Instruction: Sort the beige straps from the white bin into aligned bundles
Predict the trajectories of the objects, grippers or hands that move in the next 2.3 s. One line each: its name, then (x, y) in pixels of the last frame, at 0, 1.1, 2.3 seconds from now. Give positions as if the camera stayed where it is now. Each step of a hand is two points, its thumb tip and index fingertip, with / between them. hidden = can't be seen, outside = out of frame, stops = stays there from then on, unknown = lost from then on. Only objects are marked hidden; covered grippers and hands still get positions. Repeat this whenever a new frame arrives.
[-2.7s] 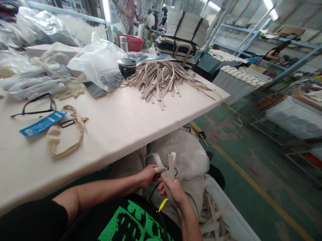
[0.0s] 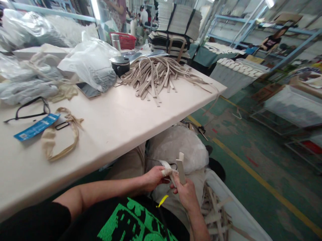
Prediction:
bunch of beige straps: (177, 173) (200, 193) (200, 167)
clear plastic sleeve: (164, 164) (163, 181) hidden
left hand: (173, 168)/(175, 175) (169, 160)/(168, 153) (194, 177)/(194, 174)
right hand: (175, 173)/(172, 183) (200, 197)/(194, 203) (194, 166)/(194, 161)

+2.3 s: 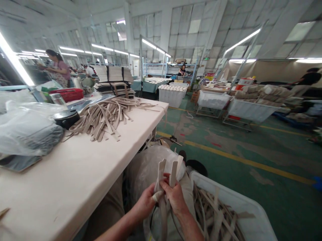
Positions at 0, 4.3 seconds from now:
left hand: (164, 190)/(167, 187) (153, 198)/(150, 204)

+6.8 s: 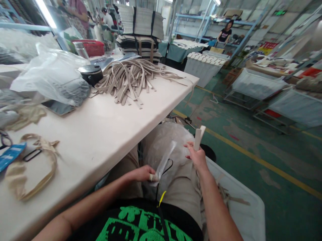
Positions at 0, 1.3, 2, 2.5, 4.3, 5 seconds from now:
bunch of beige straps: (198, 139) (168, 177) (167, 173) (165, 178) (165, 172) (166, 174)
clear plastic sleeve: (165, 161) (157, 156) (161, 161) (159, 165) (151, 160) (148, 158)
left hand: (160, 180)/(156, 183) (160, 152)/(159, 155) (163, 163)/(162, 167) (162, 162)/(160, 167) (162, 168)/(164, 171) (158, 165)/(161, 166)
right hand: (185, 144)/(186, 143) (159, 184)/(157, 194) (159, 181)/(155, 189) (162, 184)/(162, 171) unknown

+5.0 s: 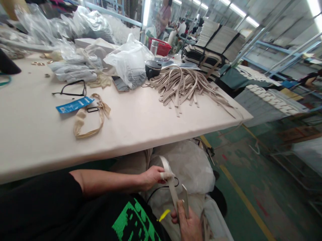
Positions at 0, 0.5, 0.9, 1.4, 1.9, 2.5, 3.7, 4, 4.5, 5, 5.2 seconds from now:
bunch of beige straps: (176, 193) (176, 192) (196, 201) (194, 207) (204, 218) (193, 192) (190, 200) (203, 213) outside outside (206, 238)
clear plastic sleeve: (166, 166) (169, 173) (171, 181) hidden hidden hidden hidden hidden hidden hidden hidden
left hand: (175, 180)/(174, 182) (177, 185)/(173, 189) (176, 182)/(175, 189) (169, 179)/(169, 196) (175, 174)/(173, 163) (184, 208)/(183, 205) (190, 207)/(184, 210) (177, 213)/(171, 212) (169, 173)/(169, 170) (162, 166)/(163, 165) (162, 180)/(163, 177)
right hand: (179, 199)/(173, 209) (177, 196)/(171, 204) (190, 192)/(185, 188) (192, 207)/(184, 202) (204, 229)/(189, 230) (191, 193)/(180, 189) (186, 197)/(184, 192) (215, 221)/(209, 223) outside outside (202, 240)/(198, 234)

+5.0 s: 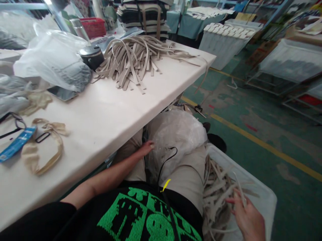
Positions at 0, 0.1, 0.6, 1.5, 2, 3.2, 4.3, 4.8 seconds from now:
bunch of beige straps: (241, 192) (211, 177) (191, 172) (163, 149) (177, 162) (177, 138) (169, 157) (162, 161)
clear plastic sleeve: hidden hidden (164, 150) (154, 162) (160, 154) (163, 153) (148, 140) (148, 143)
left hand: (155, 146)/(156, 144) (161, 157)/(161, 153) (164, 148)/(162, 150) (154, 153)/(153, 155) (149, 141)/(153, 142) (164, 163)/(162, 162) (154, 141)/(154, 146) (155, 141)/(156, 145)
right hand: (227, 189)/(224, 186) (208, 180)/(205, 178) (191, 177)/(190, 172) (156, 157)/(156, 157) (167, 170)/(169, 174) (169, 142)/(168, 143) (165, 162)/(163, 171) (158, 167)/(157, 176)

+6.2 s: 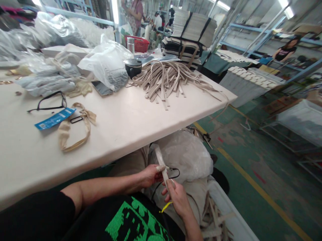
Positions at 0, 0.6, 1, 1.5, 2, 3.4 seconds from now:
bunch of beige straps: (166, 175) (170, 179) (170, 179) (170, 177) (171, 178) (180, 172)
clear plastic sleeve: (158, 155) (156, 156) (158, 156) (163, 162) (164, 166) hidden
left hand: (165, 165)/(165, 169) (165, 163)/(165, 166) (166, 163)/(167, 165) (169, 168)/(170, 172) (172, 172)/(171, 178) (179, 184)/(183, 169)
right hand: (168, 179)/(164, 187) (175, 185)/(172, 194) (175, 183)/(172, 194) (173, 178)/(171, 188) (174, 176)/(170, 184) (182, 176)/(177, 182)

